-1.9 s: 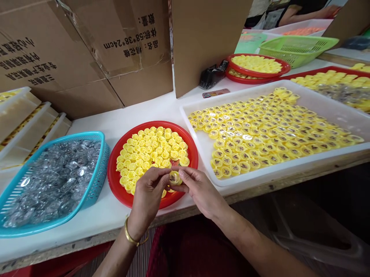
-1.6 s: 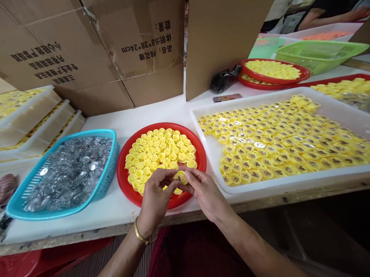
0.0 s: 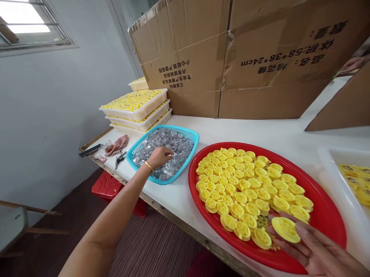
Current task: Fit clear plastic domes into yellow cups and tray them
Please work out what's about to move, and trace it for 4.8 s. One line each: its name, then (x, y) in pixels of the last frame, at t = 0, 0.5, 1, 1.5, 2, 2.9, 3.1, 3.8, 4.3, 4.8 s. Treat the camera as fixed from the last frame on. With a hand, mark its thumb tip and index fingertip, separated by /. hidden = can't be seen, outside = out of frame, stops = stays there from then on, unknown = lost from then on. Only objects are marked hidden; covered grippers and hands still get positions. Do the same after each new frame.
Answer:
yellow plastic cup: hidden (285, 229) (294, 231) (307, 237) (309, 236) (306, 240) (302, 237) (308, 240) (338, 249) outside
clear plastic dome: (171, 155) (173, 155) (259, 208) (273, 218) (287, 224) (306, 239) (303, 236) (308, 238) (338, 246) outside
left hand: (171, 156)/(171, 154) (177, 152)/(176, 154) (263, 215)/(257, 197) (275, 227)/(277, 212) (281, 228)/(285, 227) (298, 236)/(292, 230) (293, 231)/(286, 226) (303, 237)/(299, 236) (339, 253)/(343, 242) (312, 243)/(301, 239)

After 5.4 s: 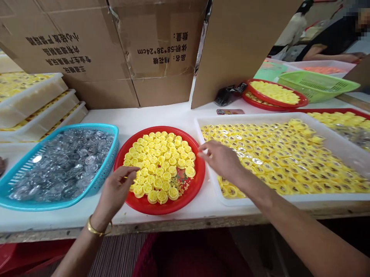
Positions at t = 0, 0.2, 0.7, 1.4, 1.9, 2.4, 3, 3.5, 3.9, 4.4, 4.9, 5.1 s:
yellow plastic cup: (190, 172) (189, 171) (186, 179) (188, 178) (183, 177) (183, 179) (181, 178) stops
clear plastic dome: hidden hidden (94, 161) (86, 157) (155, 173) (180, 178) (175, 177) (172, 175) (175, 176) (175, 177) (179, 178) (180, 177)
left hand: (137, 172)/(140, 170) (122, 170)/(126, 167) (94, 161)/(98, 158) (89, 159)/(85, 162) (157, 173)/(156, 176) (178, 184)/(182, 179) (176, 184)/(175, 170) (171, 184)/(171, 163) (175, 184)/(178, 163) (177, 182)/(166, 161) (176, 181)/(172, 171) (179, 178)/(175, 170)
right hand: (201, 153)/(200, 151) (190, 176)/(190, 167) (184, 180)/(183, 175) (187, 182)/(183, 169) (181, 179)/(182, 168) (182, 182)/(181, 171) (181, 184)/(180, 167) (179, 183)/(177, 170) (180, 179)/(177, 171) (181, 179)/(177, 171) (181, 180)/(181, 168) (179, 180)/(180, 169)

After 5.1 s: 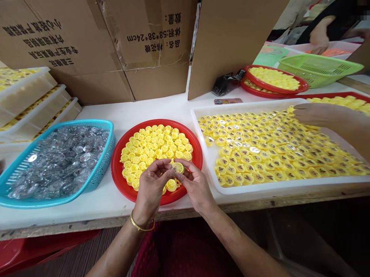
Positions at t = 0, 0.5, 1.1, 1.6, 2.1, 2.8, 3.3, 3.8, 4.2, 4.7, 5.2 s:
yellow plastic cup: (177, 168) (179, 169) (181, 172) (180, 175) (181, 175) (183, 177) (191, 174) (211, 141) (210, 143) (208, 140) (210, 143)
clear plastic dome: (176, 168) (179, 168) (180, 171) (180, 173) (181, 174) (182, 175) (191, 173) (211, 140) (210, 142) (208, 139) (210, 142)
left hand: (175, 169)/(170, 161) (181, 171)/(174, 164) (182, 175)/(180, 165) (188, 182)/(185, 166) (187, 180)/(186, 170) (188, 180)/(189, 170) (192, 179)/(194, 169) (192, 174)/(196, 171) (188, 182)/(192, 179) (186, 185)/(190, 184) (184, 188)/(187, 185)
right hand: (175, 171)/(177, 160) (181, 173)/(178, 161) (185, 166)/(184, 167) (184, 167)/(182, 170) (184, 168)/(182, 170) (182, 171)/(180, 167) (192, 168)/(185, 163) (210, 146)/(210, 145) (211, 149)/(208, 148) (206, 146)/(203, 145) (212, 147)/(208, 137)

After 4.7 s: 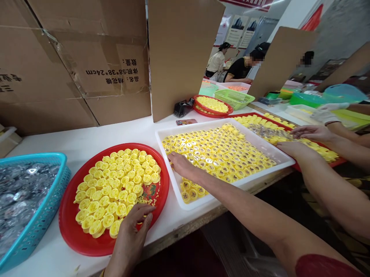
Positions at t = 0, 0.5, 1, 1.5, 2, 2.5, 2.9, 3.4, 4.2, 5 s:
yellow plastic cup: (156, 178) (156, 178) (156, 178) (156, 178) (156, 178) (156, 178) (154, 177) (155, 183) (152, 192) (146, 194)
left hand: (151, 212)/(156, 209) (150, 216)/(154, 212) (149, 215)/(154, 213) (150, 216)/(154, 213) (151, 217)/(154, 213) (149, 217)/(154, 214) (131, 212)/(137, 208) (99, 212)/(109, 207) (23, 211)/(20, 211) (4, 218)/(10, 207)
right hand: (171, 165)/(168, 165) (176, 165)/(171, 156) (181, 163)/(173, 158) (176, 167)/(175, 162) (171, 161)/(171, 157) (171, 160)/(171, 155) (156, 180)/(155, 176) (153, 184)/(155, 179) (151, 195)/(148, 188) (142, 197)/(144, 191)

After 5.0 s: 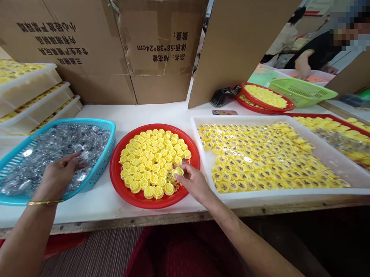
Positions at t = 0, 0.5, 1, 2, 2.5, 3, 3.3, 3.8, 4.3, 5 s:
clear plastic dome: hidden hidden hidden hidden hidden hidden hidden hidden (86, 161) (153, 167)

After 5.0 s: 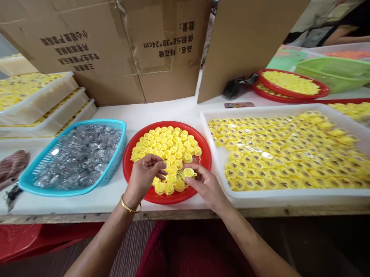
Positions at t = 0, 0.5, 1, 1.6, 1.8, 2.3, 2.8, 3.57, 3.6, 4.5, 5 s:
clear plastic dome: (164, 165) (190, 170) (190, 171) (188, 171) (188, 173) (172, 160) (188, 170) stops
left hand: (166, 162)/(161, 163) (191, 175)/(192, 170) (191, 177)/(191, 164) (191, 178)/(192, 167) (191, 178)/(193, 166) (174, 166)/(172, 154) (188, 176)/(191, 166) (189, 174)/(191, 164) (188, 174)/(191, 164) (189, 176)/(194, 163) (189, 177)/(194, 165)
right hand: (186, 176)/(184, 168) (191, 175)/(188, 160) (187, 177)/(184, 162) (189, 179)/(182, 159) (189, 181)/(184, 156) (190, 176)/(186, 156) (187, 176)/(184, 164) (188, 176)/(182, 163) (188, 176)/(182, 162) (187, 177)/(182, 162) (186, 178)/(181, 167)

